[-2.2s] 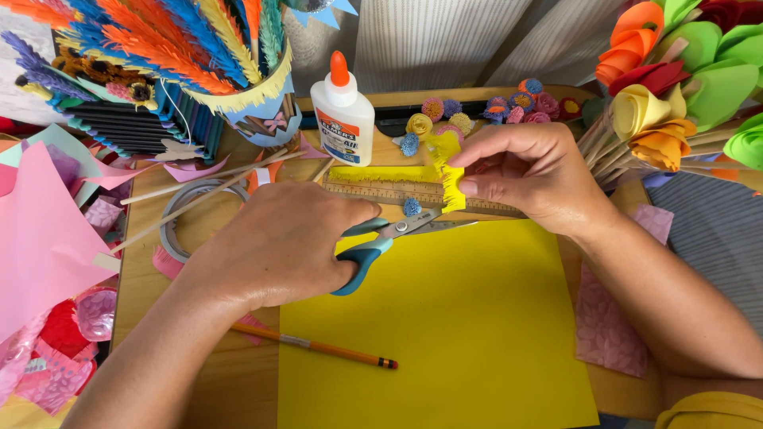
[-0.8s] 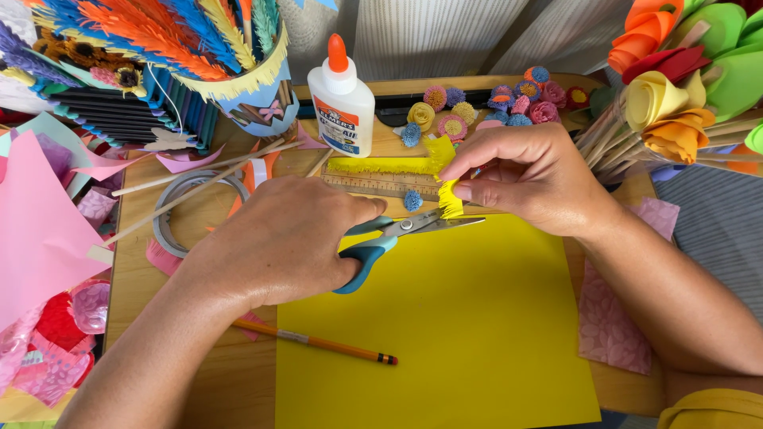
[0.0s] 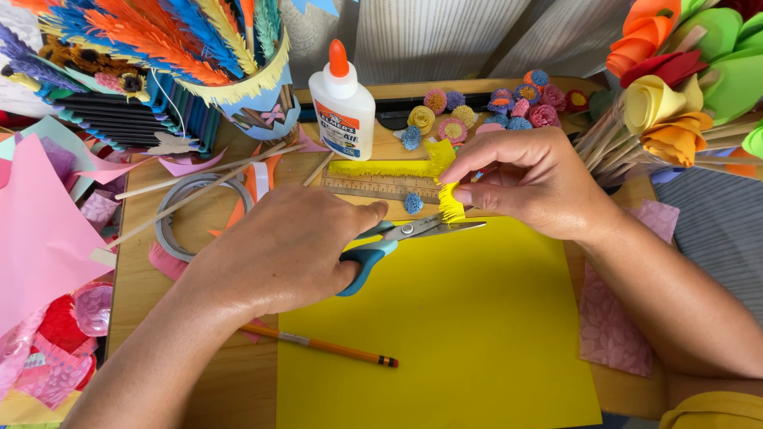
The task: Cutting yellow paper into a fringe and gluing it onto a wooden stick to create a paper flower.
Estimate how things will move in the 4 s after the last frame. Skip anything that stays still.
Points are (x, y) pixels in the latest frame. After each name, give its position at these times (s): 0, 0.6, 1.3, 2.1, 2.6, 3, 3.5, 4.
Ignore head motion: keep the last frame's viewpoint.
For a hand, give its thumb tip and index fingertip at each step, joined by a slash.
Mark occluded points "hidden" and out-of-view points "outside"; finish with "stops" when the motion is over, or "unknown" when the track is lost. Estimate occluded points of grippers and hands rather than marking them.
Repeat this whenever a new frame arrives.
left hand: (350, 263)/(379, 216) (353, 254)/(386, 209) (342, 263)/(377, 199) (349, 267)/(386, 205) (352, 266)/(387, 212) (355, 260)/(383, 220) (351, 261)/(371, 231) (347, 264)/(382, 199)
right hand: (456, 197)/(447, 179) (460, 193)/(449, 177) (467, 188)/(463, 168) (460, 193)/(453, 175) (460, 194)/(453, 177) (460, 194)/(453, 177) (460, 192)/(453, 175) (464, 189)/(460, 170)

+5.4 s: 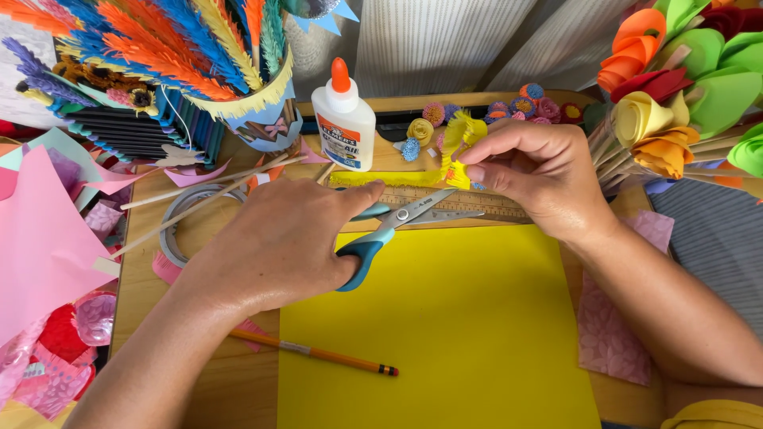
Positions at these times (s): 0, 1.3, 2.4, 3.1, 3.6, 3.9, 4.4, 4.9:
blue-handled scissors: (391, 223) (390, 228) (424, 203) stops
left hand: (348, 256)/(376, 185) (341, 262)/(356, 241) (383, 239)/(397, 198) (384, 240)/(402, 191) (377, 241)/(404, 177) (377, 239)/(404, 177) (374, 236)/(407, 179) (370, 234)/(406, 182)
right hand: (468, 172)/(465, 159) (490, 166)/(486, 152) (567, 143)/(501, 151) (548, 149)/(488, 161) stops

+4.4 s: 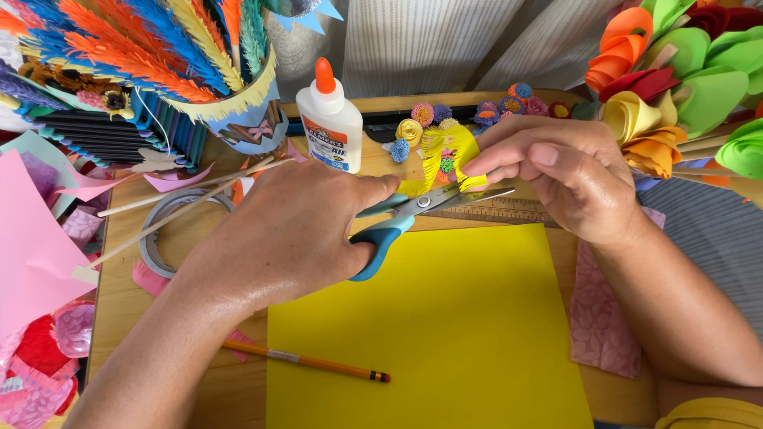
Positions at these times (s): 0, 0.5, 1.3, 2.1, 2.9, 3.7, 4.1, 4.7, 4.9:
blue-handled scissors: (409, 210) (409, 210) (409, 210) (390, 228) (378, 282) stops
yellow fringed paper strip: (433, 144) (434, 143) (435, 143) (438, 145) (441, 158) (425, 170) (422, 175) (456, 169) (448, 152)
left hand: (362, 241)/(395, 182) (358, 239)/(395, 184) (355, 236)/(394, 188) (345, 260)/(365, 205) (400, 227)/(385, 212) (419, 193)/(419, 209) (402, 194)/(409, 174) (414, 200)/(414, 203) (399, 181)/(402, 168)
right hand: (535, 152)/(477, 164) (538, 153)/(478, 164) (538, 156)/(477, 166) (534, 149)/(478, 160) (471, 199)/(465, 174) (452, 204)/(435, 157) (465, 163)/(443, 155) (452, 180)/(445, 187) (478, 151)/(474, 149)

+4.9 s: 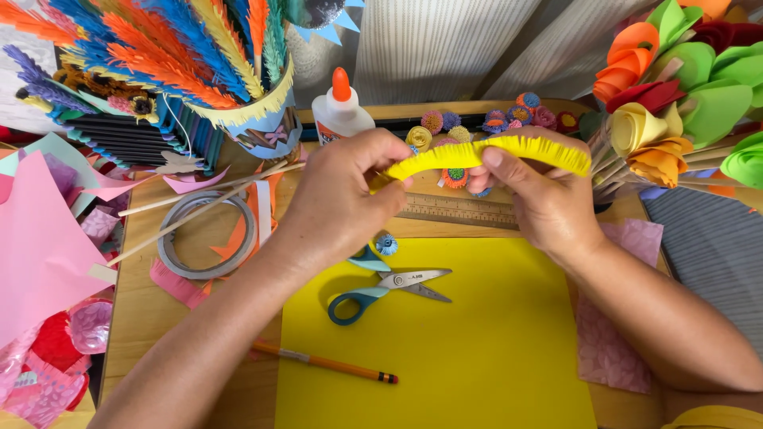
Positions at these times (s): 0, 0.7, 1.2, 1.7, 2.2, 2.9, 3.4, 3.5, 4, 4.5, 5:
yellow fringed paper strip: (459, 155) (483, 154) (494, 161) (486, 184) (488, 167) (460, 224) (432, 258) stops
wooden stick: hidden hidden hidden hidden hidden (319, 185) (456, 311) (456, 265) (457, 254) (467, 230) (481, 225)
left hand: (410, 183)/(413, 170) (404, 190)/(412, 125) (390, 192)/(407, 135) (401, 186)/(421, 124) (349, 180)/(379, 136) (289, 206)/(287, 222) (463, 350)/(458, 341) (457, 343)/(461, 325) (447, 315)/(446, 297) (432, 264)/(438, 223) (356, 158)/(350, 142)
right hand: (486, 155)/(482, 153) (474, 171)/(462, 173) (465, 174)/(461, 170) (447, 190)/(446, 177) (473, 175)/(464, 162) (449, 180)/(432, 185) (436, 250)/(400, 233) (432, 260)/(408, 240) (436, 227)/(409, 217) (448, 198)/(422, 170) (467, 172)/(443, 131)

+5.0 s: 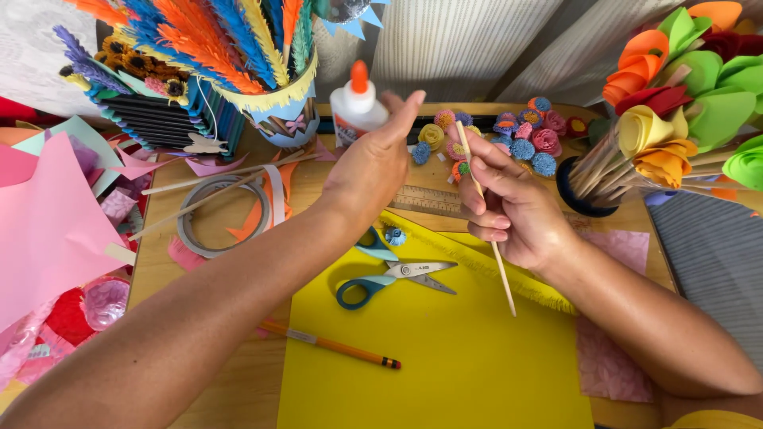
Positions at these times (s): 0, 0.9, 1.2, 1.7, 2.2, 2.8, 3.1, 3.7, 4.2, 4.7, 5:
wooden stick: (486, 218) (488, 240) (490, 251) (494, 261) (493, 260) (498, 271) stops
Elmer's glue bottle: (358, 116) (382, 42) (396, 54) (386, 49) (386, 49) (389, 56) (388, 58) (394, 63) stops
left hand: (369, 151)/(364, 136) (423, 13)/(388, 29) (390, 6)/outside (407, 31)/(378, 10) (413, 36)/(370, 9) (414, 35)/(373, 22) (408, 34)/(379, 24) (413, 34)/(388, 33) (414, 33)/(391, 33) (416, 38)/(396, 40) (418, 37)/(398, 42)
right hand: (475, 166)/(454, 128) (468, 182)/(451, 139) (468, 191)/(451, 162) (471, 187)/(448, 146) (467, 193)/(447, 158) (472, 207)/(447, 163) (474, 209)/(450, 166) stops

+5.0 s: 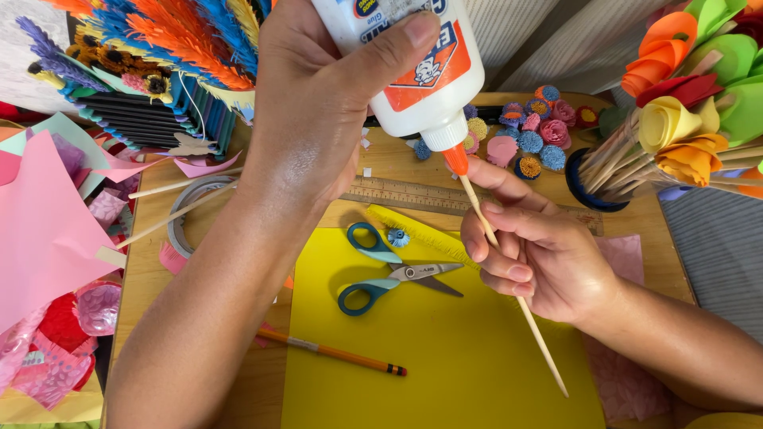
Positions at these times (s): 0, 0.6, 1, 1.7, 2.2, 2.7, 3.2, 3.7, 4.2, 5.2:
wooden stick: (515, 285) (515, 255) (515, 242) (514, 244) (514, 244) (510, 246) (515, 249) (520, 300) (529, 315) (526, 311)
Elmer's glue bottle: (405, 55) (416, 53) (405, 61) (397, 61) (396, 54) (404, 60) (416, 44) (428, 49) (421, 50) (422, 51)
left hand: (433, 20)/(408, 27) (453, 56)/(412, 30) (429, 91)/(405, 41) (419, 91)/(391, 45) (425, 89)/(397, 43) (425, 99)/(402, 52) (440, 92)/(421, 40) (462, 48)/(445, 24) (447, 37)/(433, 27) (450, 40)/(427, 26)
right hand: (489, 216)/(463, 166) (496, 181)/(476, 135) (502, 164)/(486, 118) (499, 167)/(482, 121) (498, 167)/(482, 124) (494, 167)/(473, 137) (498, 169)/(477, 134) (492, 222)/(463, 175) (503, 235)/(473, 184) (501, 231)/(470, 184)

